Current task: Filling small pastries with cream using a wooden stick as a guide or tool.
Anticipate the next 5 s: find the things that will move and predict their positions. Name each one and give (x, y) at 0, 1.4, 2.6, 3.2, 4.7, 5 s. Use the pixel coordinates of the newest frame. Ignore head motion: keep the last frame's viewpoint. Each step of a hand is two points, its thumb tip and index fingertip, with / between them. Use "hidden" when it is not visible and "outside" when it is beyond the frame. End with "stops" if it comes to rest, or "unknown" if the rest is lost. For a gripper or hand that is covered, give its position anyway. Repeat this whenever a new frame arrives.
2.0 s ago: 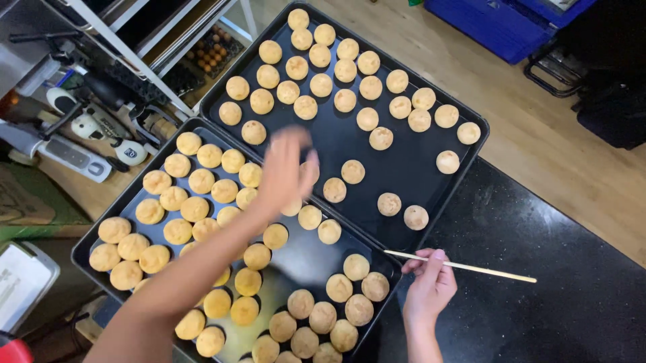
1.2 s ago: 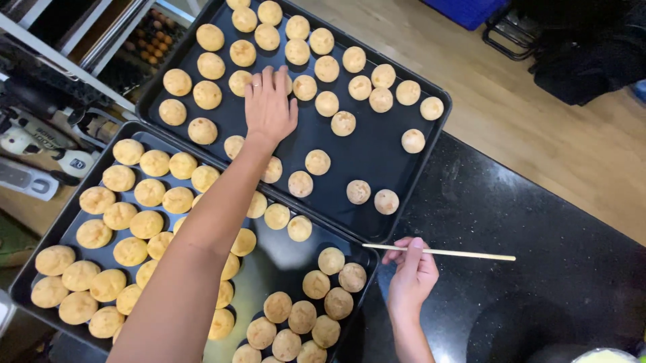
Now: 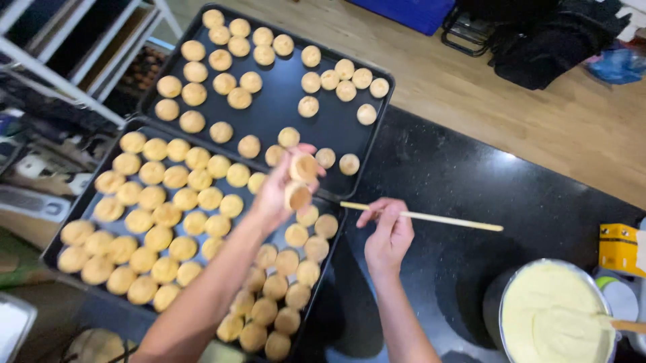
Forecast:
wooden stick: (422, 216) outside (398, 309) (398, 293) (385, 276) (382, 268)
round golden pastry: (304, 167) (324, 314) hidden hidden (279, 220) (279, 220)
round golden pastry: (297, 197) (319, 339) hidden hidden (267, 240) (267, 240)
round golden pastry: (274, 200) (274, 200) (274, 200) (274, 200) (255, 194) (200, 203)
left hand: (281, 148)/(307, 147) (301, 299)/(331, 291) (301, 231)/(301, 230) (296, 221)/(290, 203) (273, 198)/(260, 182) (182, 182)/(156, 180)
right hand: (392, 206)/(373, 209) outside (373, 297)/(354, 300) (371, 288)/(357, 296) (360, 273)/(347, 283) (357, 266)/(346, 275)

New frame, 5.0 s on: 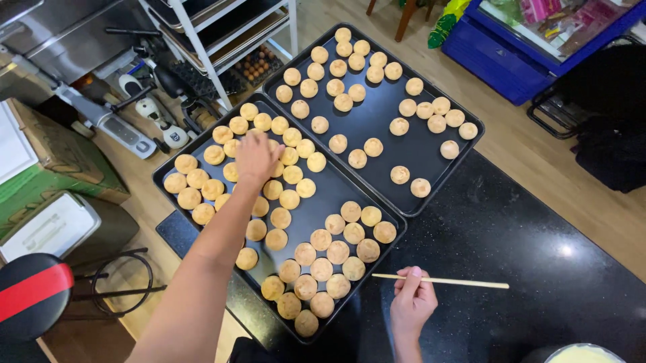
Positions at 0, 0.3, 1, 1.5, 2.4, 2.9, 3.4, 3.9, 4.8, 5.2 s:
wooden stick: (440, 280) (444, 247) (448, 228) (496, 230) (463, 297) (449, 273) (472, 314) (391, 343) (437, 317) (436, 298)
round golden pastry: (356, 93) (356, 93) (376, 121) (395, 147) (379, 266) (373, 271) (357, 249) (347, 246) (343, 180) (355, 182)
round golden pastry: (343, 102) (343, 102) (363, 141) (381, 174) (360, 287) (359, 294) (351, 270) (347, 267) hidden hidden
round golden pastry: (298, 164) (257, 155) stops
left hand: (285, 146)/(266, 137) (308, 131)/(293, 118) (364, 102)/(357, 89) (385, 125)/(402, 136) (374, 244)/(397, 258) (369, 258)/(386, 267) (346, 239)/(367, 247) (334, 236)/(358, 242) (356, 184)/(339, 170) (361, 179)/(350, 172)
right hand: (416, 270)/(401, 275) (419, 236)/(403, 242) (426, 220)/(412, 224) (467, 211)/(445, 212) (411, 276)/(394, 276) (406, 268)/(390, 276) (420, 290)/(403, 292) (359, 304)/(354, 303) (411, 302)/(393, 305) (412, 284)/(394, 288)

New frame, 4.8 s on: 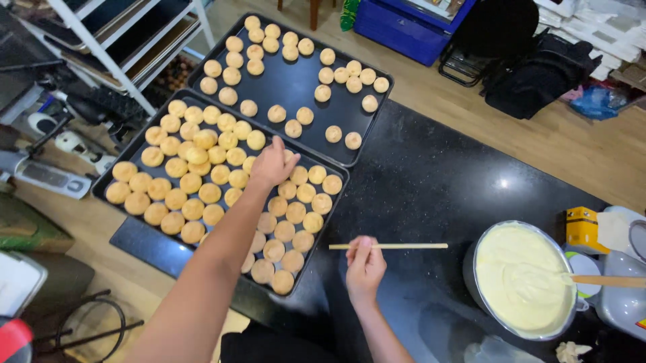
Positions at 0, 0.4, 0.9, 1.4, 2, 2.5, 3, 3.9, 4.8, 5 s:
wooden stick: (389, 246) (385, 231) (391, 203) (406, 198) (396, 201) (401, 161) (415, 185) (435, 172) (422, 256) (383, 239)
round golden pastry: (326, 76) (326, 76) (326, 76) (326, 76) (326, 76) (326, 76) (328, 75) (339, 157) (321, 202) (327, 209)
round golden pastry: (322, 93) (322, 93) (322, 93) (322, 93) (322, 93) (322, 93) (323, 118) (327, 182) (318, 229) (320, 238)
left hand: (298, 156)/(280, 148) (302, 151)/(291, 148) (295, 154)/(283, 145) (268, 139)/(265, 122) (276, 174)/(279, 160) (321, 120)/(314, 100) (331, 98)/(324, 66) (328, 139)/(350, 144) (308, 192)/(332, 193) (311, 198)/(336, 198)
right hand: (365, 240)/(352, 248) (363, 226)/(350, 234) (369, 200)/(357, 208) (385, 191)/(371, 200) (375, 196)/(364, 204) (380, 158)/(368, 165) (396, 178)/(383, 184) (395, 157)/(379, 164) (379, 231)/(364, 233) (337, 232)/(333, 237)

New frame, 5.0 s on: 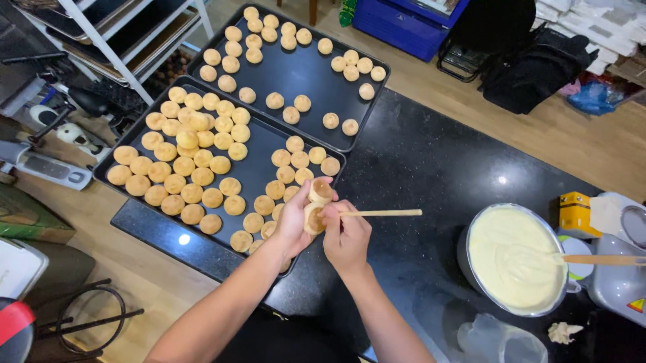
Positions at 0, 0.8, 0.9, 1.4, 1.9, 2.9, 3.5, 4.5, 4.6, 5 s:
wooden stick: (373, 213) (376, 207) (376, 205) (374, 208) (378, 213) (350, 210) (339, 196) (327, 150) (332, 151) (341, 147)
round golden pastry: (321, 192) (286, 175) (282, 173) (267, 166) stops
round golden pastry: (315, 219) hidden hidden hidden (259, 183) stops
round golden pastry: (230, 187) (230, 187) (230, 187) hidden hidden (168, 148) (147, 148) stops
left hand: (305, 179)/(329, 179) (299, 174)/(296, 171) (282, 169)/(271, 164) (265, 175)/(258, 154) (245, 218)/(248, 192) (190, 165)/(165, 144) (211, 231)/(202, 207) (245, 79)/(230, 63) (249, 74)/(234, 54) (272, 68)/(262, 48)
right hand: (330, 207)/(326, 213) (346, 202)/(334, 211) (350, 202)/(338, 212) (348, 208)/(338, 220) (351, 211)/(342, 222) (323, 208)/(315, 219) (311, 200)/(304, 212) (306, 145)/(297, 148) (313, 148)/(304, 150) (322, 143)/(313, 147)

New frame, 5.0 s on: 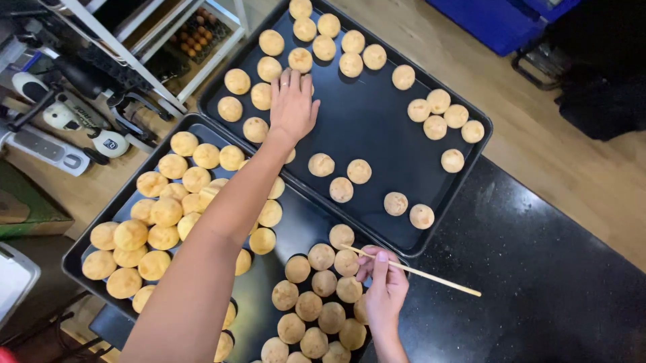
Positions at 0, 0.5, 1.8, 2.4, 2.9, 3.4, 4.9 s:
wooden stick: (411, 270) (423, 295) (457, 322) outside outside outside outside
round golden pastry: (306, 87) (318, 130) stops
round golden pastry: (321, 164) hidden (351, 148) (393, 298) outside hidden (274, 348)
round golden pastry: (341, 190) (341, 190) hidden (363, 322) outside outside hidden
left hand: (317, 105)/(307, 77) (337, 150)/(331, 138) (360, 164)/(358, 135) (374, 262)/(408, 270) outside outside (284, 321)/(268, 305)
right hand: (383, 256)/(367, 254) (394, 279)/(378, 275) (430, 300)/(413, 293) (491, 359)/(462, 346) outside outside outside

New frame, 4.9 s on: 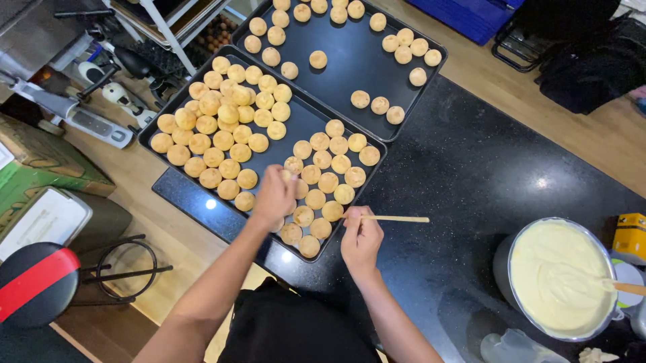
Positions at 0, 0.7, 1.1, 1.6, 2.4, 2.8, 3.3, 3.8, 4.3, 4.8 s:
wooden stick: (384, 218) (408, 195) (444, 159) (451, 174) (454, 171) (470, 145) (402, 174) (435, 228) (374, 236) (384, 208)
round golden pastry: (360, 99) (360, 99) hidden hidden hidden (363, 159) (353, 182) (343, 207) (337, 204) (341, 195)
round golden pastry: (403, 54) (403, 54) (403, 54) (403, 54) (365, 70) (372, 134) (356, 179) (348, 182) (335, 183) (337, 177)
left hand: (294, 176)/(283, 170) (311, 166)/(298, 150) (360, 109)/(371, 88) (390, 81)/(406, 51) (370, 70)/(369, 67) (357, 119)/(381, 125) (349, 168)/(369, 169) (331, 169)/(359, 171) (319, 175)/(341, 175) (321, 168)/(342, 171)
right hand: (356, 210)/(348, 217) (383, 188)/(373, 195) (420, 151)/(407, 158) (429, 165)/(416, 170) (429, 162)/(416, 165) (423, 125)/(408, 134) (371, 172)/(366, 177) (390, 204)/(378, 210) (346, 206)/(344, 206) (355, 191)/(349, 196)

